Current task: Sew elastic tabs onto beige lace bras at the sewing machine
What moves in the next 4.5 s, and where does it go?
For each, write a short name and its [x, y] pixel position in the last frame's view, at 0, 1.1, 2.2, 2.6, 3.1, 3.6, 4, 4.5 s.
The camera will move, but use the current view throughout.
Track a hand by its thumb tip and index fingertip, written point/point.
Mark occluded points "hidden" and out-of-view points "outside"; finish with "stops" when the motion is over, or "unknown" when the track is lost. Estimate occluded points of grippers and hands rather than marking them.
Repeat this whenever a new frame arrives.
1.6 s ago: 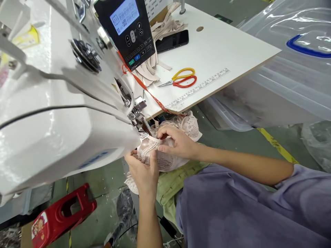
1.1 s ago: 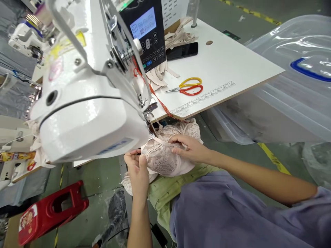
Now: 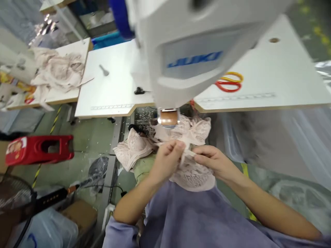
beige lace bra: [191, 172] [176, 147] [178, 147] [166, 151] [170, 147] [166, 146] [152, 140] [164, 141]
right hand: [189, 157]/[189, 162] [194, 158]/[194, 163] [220, 133]/[225, 134] unknown

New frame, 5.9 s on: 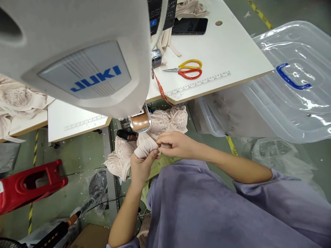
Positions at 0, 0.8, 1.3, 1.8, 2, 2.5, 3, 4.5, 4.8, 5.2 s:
beige lace bra: [147, 143] [149, 143] [150, 141] [148, 141] [140, 146] [139, 132] [136, 130] [142, 130] [152, 129] [158, 128]
left hand: [157, 149]/[158, 151] [160, 149]/[162, 146] [162, 146]/[161, 147] [158, 140]/[155, 142] [130, 153]/[136, 138] [147, 153]/[139, 132] [142, 142]/[141, 125] [145, 135]/[140, 122] [144, 134]/[137, 121] [145, 133]/[137, 120]
right hand: [160, 149]/[160, 152] [165, 146]/[163, 142] [162, 146]/[162, 147] [160, 142]/[159, 144] [156, 142]/[153, 143] [144, 122]/[143, 124] [145, 119]/[140, 119] unknown

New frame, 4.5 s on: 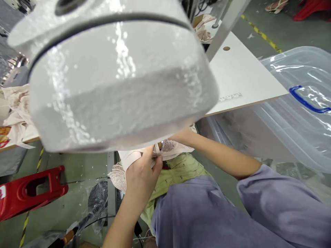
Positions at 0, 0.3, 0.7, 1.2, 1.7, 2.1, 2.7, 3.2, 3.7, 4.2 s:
beige lace bra: [155, 152] [165, 151] [172, 150] [162, 147] [162, 148] [172, 158] [168, 162] [165, 161] [169, 154] [160, 163]
red and yellow scissors: [199, 89] [199, 89] [199, 89] [199, 89] [199, 89] [199, 89] [199, 89] [199, 89] [196, 86] [198, 172]
left hand: [158, 157]/[153, 142] [157, 155]/[150, 141] [158, 154]/[150, 140] [158, 154]/[149, 138] [158, 154]/[140, 138] [197, 193]/[176, 163] [165, 162]/[166, 169] [163, 163]/[167, 170] [160, 159]/[159, 166] [154, 162]/[156, 166]

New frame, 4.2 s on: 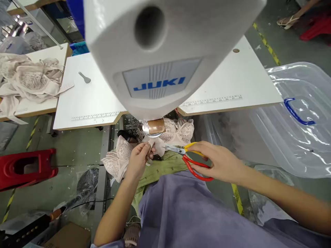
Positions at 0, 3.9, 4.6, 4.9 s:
beige lace bra: [158, 145] [154, 132] [156, 131] [160, 130]
red and yellow scissors: [191, 158] hidden hidden [207, 76]
left hand: [153, 143]/[153, 149] [163, 144]/[156, 129] [159, 143]/[154, 126] [157, 144]/[150, 126]
right hand: [195, 163]/[188, 152] [160, 102]/[158, 106] [160, 103]/[160, 105] [162, 102]/[161, 99]

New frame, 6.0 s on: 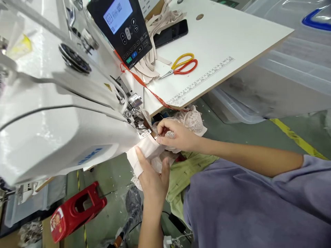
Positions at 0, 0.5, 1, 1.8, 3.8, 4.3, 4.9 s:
beige lace bra: [153, 148] [174, 150] [181, 149] [176, 152] [181, 133] [187, 125] [185, 128]
right hand: [156, 139]/[160, 134] [177, 147]/[179, 152] [189, 161]/[193, 167] [185, 170]/[183, 170] unknown

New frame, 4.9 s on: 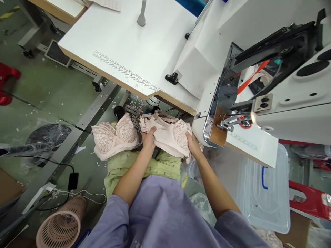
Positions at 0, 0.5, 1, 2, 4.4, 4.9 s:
beige lace bra: [171, 136] [165, 135] [165, 131] [165, 131] hidden hidden
beige lace bra: [115, 138] [118, 138] [183, 189] [252, 176] [232, 167] [234, 163]
left hand: [155, 126]/[149, 124] [108, 143]/[106, 147] [186, 180]/[176, 184] [279, 167]/[279, 160] [263, 138]/[250, 129] [255, 139]/[248, 133]
right hand: [187, 132]/[186, 129] [174, 130]/[178, 126] unknown

